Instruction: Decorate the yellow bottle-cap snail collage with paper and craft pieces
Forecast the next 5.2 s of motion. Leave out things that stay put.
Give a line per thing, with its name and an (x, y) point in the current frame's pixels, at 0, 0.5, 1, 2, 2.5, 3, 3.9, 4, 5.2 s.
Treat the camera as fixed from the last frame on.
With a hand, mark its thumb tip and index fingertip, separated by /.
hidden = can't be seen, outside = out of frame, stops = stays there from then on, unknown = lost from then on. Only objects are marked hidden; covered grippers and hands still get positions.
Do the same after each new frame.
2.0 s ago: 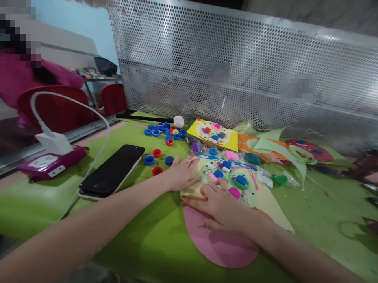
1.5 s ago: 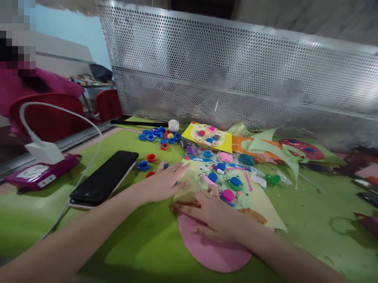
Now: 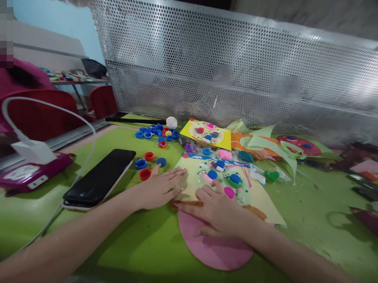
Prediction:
brown modeling clay strip: (248, 209) (245, 210) (218, 214) (228, 211) (228, 211) (228, 211) (228, 211) (228, 211) (224, 206)
left hand: (183, 188)/(188, 175) (183, 188)/(188, 175) (191, 198)/(197, 181) (209, 190)/(210, 170) (205, 190)/(201, 165) (205, 190)/(201, 166) (207, 189)/(201, 167) (207, 189)/(201, 167) (205, 194)/(203, 171)
right hand: (189, 239)/(176, 206) (192, 244)/(177, 207) (214, 220)/(204, 194) (290, 201)/(281, 201) (283, 224)/(266, 208) (292, 232)/(281, 198) (302, 228)/(302, 199) (302, 225)/(305, 196) (204, 266)/(199, 203)

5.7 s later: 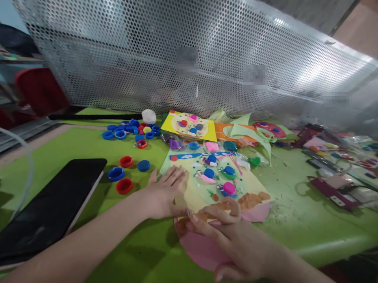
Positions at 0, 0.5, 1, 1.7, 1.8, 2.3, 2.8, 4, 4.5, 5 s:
right hand: outside/(190, 218) (221, 281)/(200, 215) outside/(186, 238) outside/(188, 225) outside/(190, 221) outside/(194, 214) outside/(183, 242) outside/(209, 213) outside/(206, 217) outside/(208, 215)

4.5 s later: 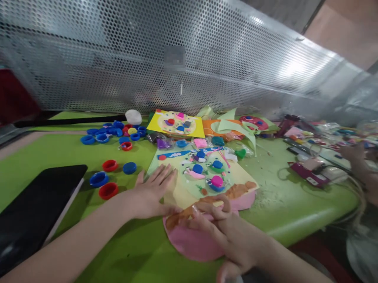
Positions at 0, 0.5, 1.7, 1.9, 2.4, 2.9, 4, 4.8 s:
left hand: (183, 207)/(177, 170) (183, 206)/(176, 169) (182, 206)/(177, 169) (181, 206)/(178, 169) (182, 199)/(177, 169) (177, 200)/(177, 171) (183, 202)/(177, 170) (183, 202)/(177, 169)
right hand: outside/(193, 211) outside/(194, 208) outside/(200, 206) (224, 280)/(199, 207) (225, 274)/(204, 198) (199, 280)/(177, 202) (207, 268)/(184, 205) (216, 262)/(194, 199)

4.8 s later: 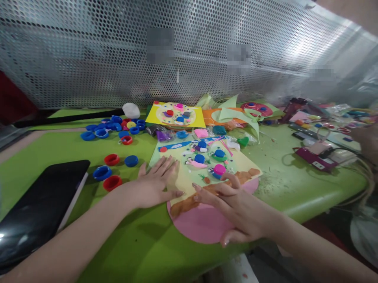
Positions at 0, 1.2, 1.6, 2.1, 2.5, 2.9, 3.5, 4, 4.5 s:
right hand: (219, 245)/(195, 187) (201, 266)/(176, 194) (202, 260)/(180, 193) (212, 251)/(190, 188) (208, 271)/(183, 204) (211, 272)/(183, 202) (217, 260)/(189, 194) (221, 255)/(193, 190) (219, 249)/(193, 195)

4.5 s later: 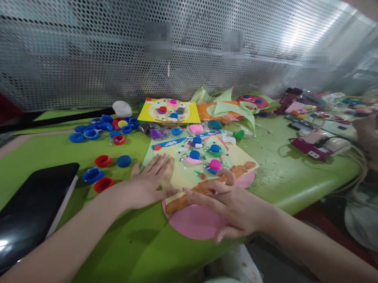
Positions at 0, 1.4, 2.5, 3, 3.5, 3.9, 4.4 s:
right hand: (213, 246)/(186, 193) (228, 232)/(204, 177) (230, 247)/(205, 186) (233, 236)/(210, 182) (234, 233)/(212, 179) (238, 236)/(218, 175) (225, 245)/(202, 183)

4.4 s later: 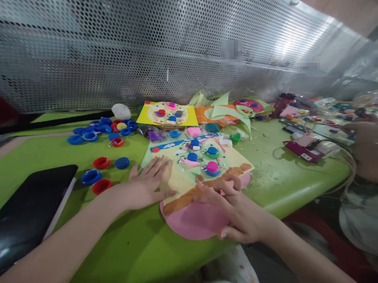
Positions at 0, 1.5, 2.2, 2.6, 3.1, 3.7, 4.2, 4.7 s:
right hand: (221, 244)/(199, 184) (223, 235)/(202, 182) (229, 223)/(208, 178) (242, 215)/(221, 170) (225, 217)/(206, 175) (243, 225)/(223, 173) (235, 224)/(211, 180) (251, 211)/(228, 168)

